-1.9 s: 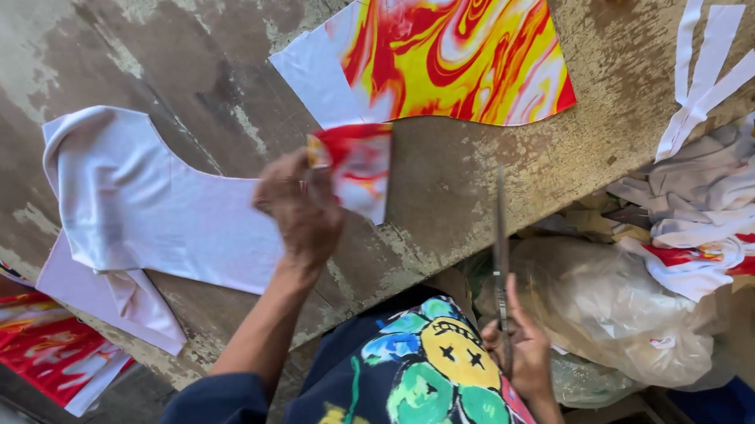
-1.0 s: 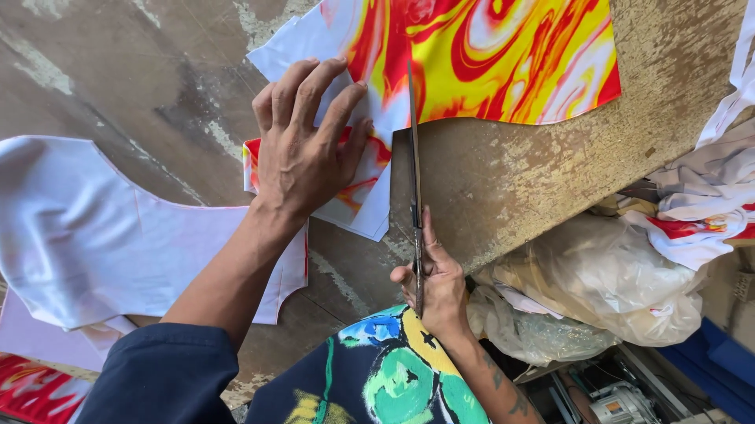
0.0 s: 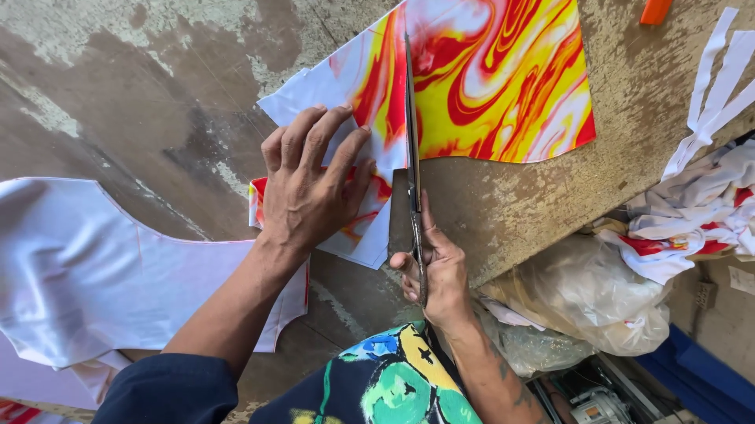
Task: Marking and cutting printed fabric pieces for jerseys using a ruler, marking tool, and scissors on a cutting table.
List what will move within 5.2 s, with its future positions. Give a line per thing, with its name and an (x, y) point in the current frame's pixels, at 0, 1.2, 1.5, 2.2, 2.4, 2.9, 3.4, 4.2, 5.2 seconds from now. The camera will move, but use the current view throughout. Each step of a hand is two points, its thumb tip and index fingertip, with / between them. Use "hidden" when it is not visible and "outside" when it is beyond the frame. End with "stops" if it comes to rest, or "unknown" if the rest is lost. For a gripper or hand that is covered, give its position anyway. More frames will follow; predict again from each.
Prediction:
large metal scissors: (414, 188) (534, 90) (513, 81) outside outside outside stops
red and yellow marbled fabric piece: (478, 80) (478, 80) (478, 80) (478, 80) (478, 80) (525, 108) (542, 136) outside outside
small red and white fabric scrap: (336, 214) (336, 214) (336, 214) (349, 224) (535, 209) (699, 173) hidden hidden hidden
white-backed jersey panel: (124, 280) (124, 280) (124, 280) (124, 280) (124, 280) (124, 280) (124, 280) (278, 255) (198, 186)
left hand: (367, 152)/(361, 132) (383, 150)/(368, 119) (383, 148)/(368, 115) (405, 218)/(404, 206) (566, 230)/(563, 219) (561, 184)/(534, 123) (425, 222)/(433, 202) (386, 231)/(337, 211) (174, 181)/(167, 195)
right hand: (427, 232)/(424, 198) (585, 138)/(534, 84) (578, 140)/(524, 73) (698, 90)/outside outside (715, 107)/(753, 63) (500, 214)/(522, 165) (517, 121)/(531, 49) (534, 162)/(590, 95)

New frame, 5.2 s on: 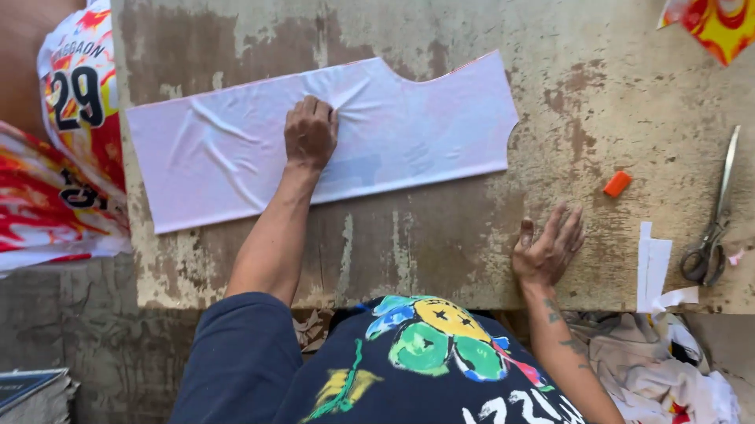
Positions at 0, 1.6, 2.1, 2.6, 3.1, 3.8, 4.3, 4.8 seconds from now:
white-backed jersey panel: (324, 139) (351, 155) outside outside (679, 74) stops
jersey panel with basketball logo: hidden hidden hidden (336, 198) (405, 189) (336, 122) (346, 195) (336, 230)
right hand: (519, 222)/(564, 205) (374, 219)/(373, 202) outside (633, 59)/outside (559, 186)/(541, 139) (498, 193)/(515, 152) (448, 244)/(460, 206) (492, 165)/(506, 169)

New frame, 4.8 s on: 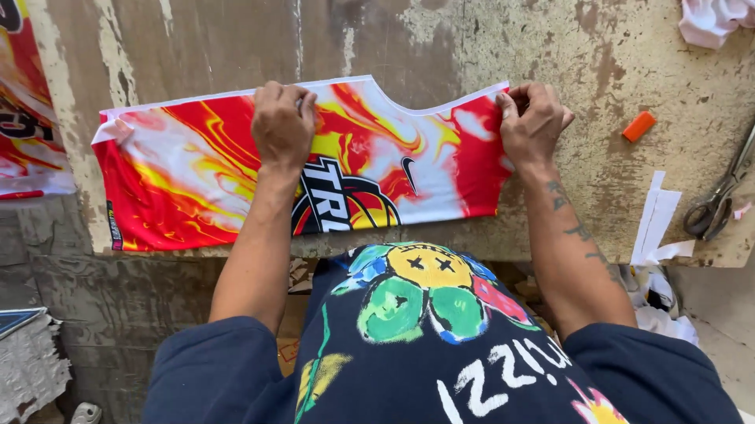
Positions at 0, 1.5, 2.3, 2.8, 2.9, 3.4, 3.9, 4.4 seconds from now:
orange marking chalk: (638, 126) (638, 126) (638, 126) (638, 126) (641, 123) (483, 150) (481, 155) (488, 143)
jersey panel with basketball logo: (313, 167) (325, 150) (331, 139) (336, 126) (336, 126) (322, 115) (327, 121) (310, 114)
left hand: (313, 96)/(306, 99) (314, 87)/(309, 75) (364, 117)/(352, 65) (457, 184)/(462, 138) (420, 153)/(418, 112) (152, 92)/(134, 81) (144, 64)/(142, 69) (273, 82)/(243, 41)
right hand: (498, 93)/(513, 99) (520, 65)/(530, 62) (469, 185)/(493, 154) (633, 130)/(663, 117) (627, 132)/(660, 120) (487, 156)/(491, 153) (493, 170)/(489, 163) (477, 150)/(495, 154)

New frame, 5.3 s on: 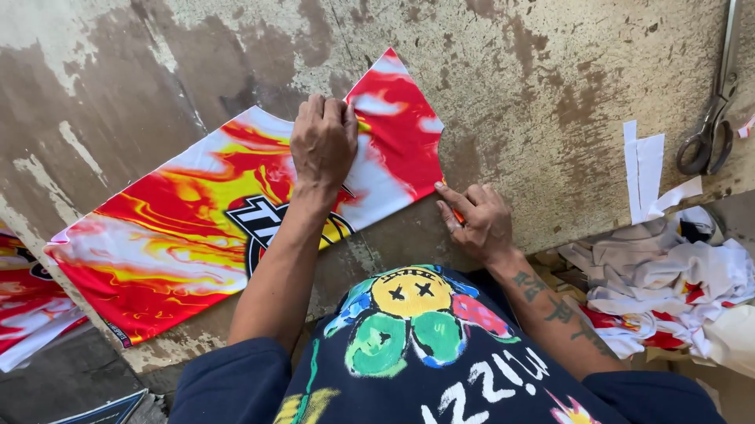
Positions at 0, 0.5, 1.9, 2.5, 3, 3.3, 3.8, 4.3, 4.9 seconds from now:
orange marking chalk: (457, 216) (459, 217) (508, 153) (468, 214) (452, 216) (404, 217) (398, 219) (397, 219) (436, 247)
yellow wooden ruler: hidden hidden (304, 176) (348, 221) (353, 224) (351, 224) (351, 223) (351, 223) (253, 211)
left hand: (347, 108)/(342, 116) (345, 115)/(360, 83) (285, 184)/(305, 155) (348, 223)/(360, 208) (350, 226)/(362, 212) (350, 226)/(361, 210) (350, 226)/(360, 209) (350, 226)/(360, 207) (281, 206)/(272, 185)
right hand: (440, 204)/(438, 188) (443, 202)/(445, 179) (504, 158)/(503, 151) (467, 213)/(466, 211) (447, 219)/(453, 220) (403, 221)/(410, 223) (394, 224)/(403, 225) (393, 222)/(401, 226) (432, 251)/(431, 247)

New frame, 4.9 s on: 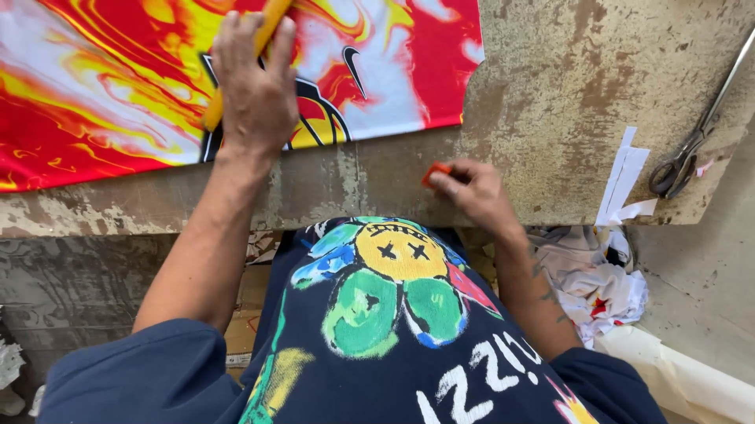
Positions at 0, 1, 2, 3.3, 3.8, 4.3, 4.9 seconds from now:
large metal scissors: (700, 130) (700, 130) (700, 130) (700, 130) (700, 130) (686, 149) (532, 243)
orange marking chalk: (436, 174) (412, 115) (421, 95) (446, 67) (549, 108) stops
yellow wooden ruler: (250, 53) outside stops
left hand: (286, 63)/(290, 25) (380, 137)/(399, 121) (380, 138)/(399, 122) (391, 139)/(407, 123) (377, 134)/(388, 119) (346, 117)/(352, 107) (354, 116)/(363, 113)
right hand: (432, 177)/(430, 175) (408, 107)/(417, 110) (415, 87)/(425, 92) (448, 55)/(452, 67) (573, 104)/(580, 115) (662, 172)/(688, 157) (517, 285)/(530, 252)

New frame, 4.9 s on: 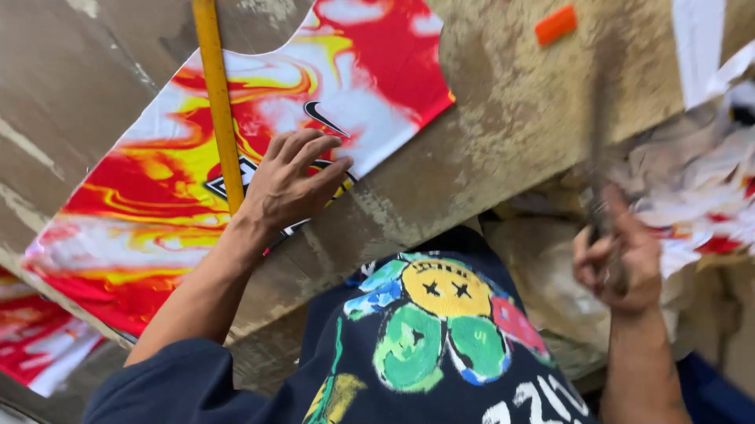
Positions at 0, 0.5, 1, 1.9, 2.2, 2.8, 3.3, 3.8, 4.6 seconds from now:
large metal scissors: (602, 188) (476, 240) (461, 233) (451, 235) (444, 230) (415, 232) (394, 230) (382, 214) (358, 190)
left hand: (342, 169)/(346, 164) (348, 181)/(349, 159) (351, 177)/(351, 155) (347, 173)/(350, 154) (344, 173)/(350, 154) (320, 122)/(327, 100) (318, 82)/(335, 30) (311, 78)/(337, 23) (311, 77)/(333, 20)
right hand: (607, 239)/(609, 191) (498, 300)/(492, 252) (484, 293)/(479, 255) (459, 292)/(467, 243) (440, 294)/(456, 242) (407, 292)/(427, 245) (379, 285)/(402, 253) (351, 270)/(391, 233) (305, 246)/(361, 217)

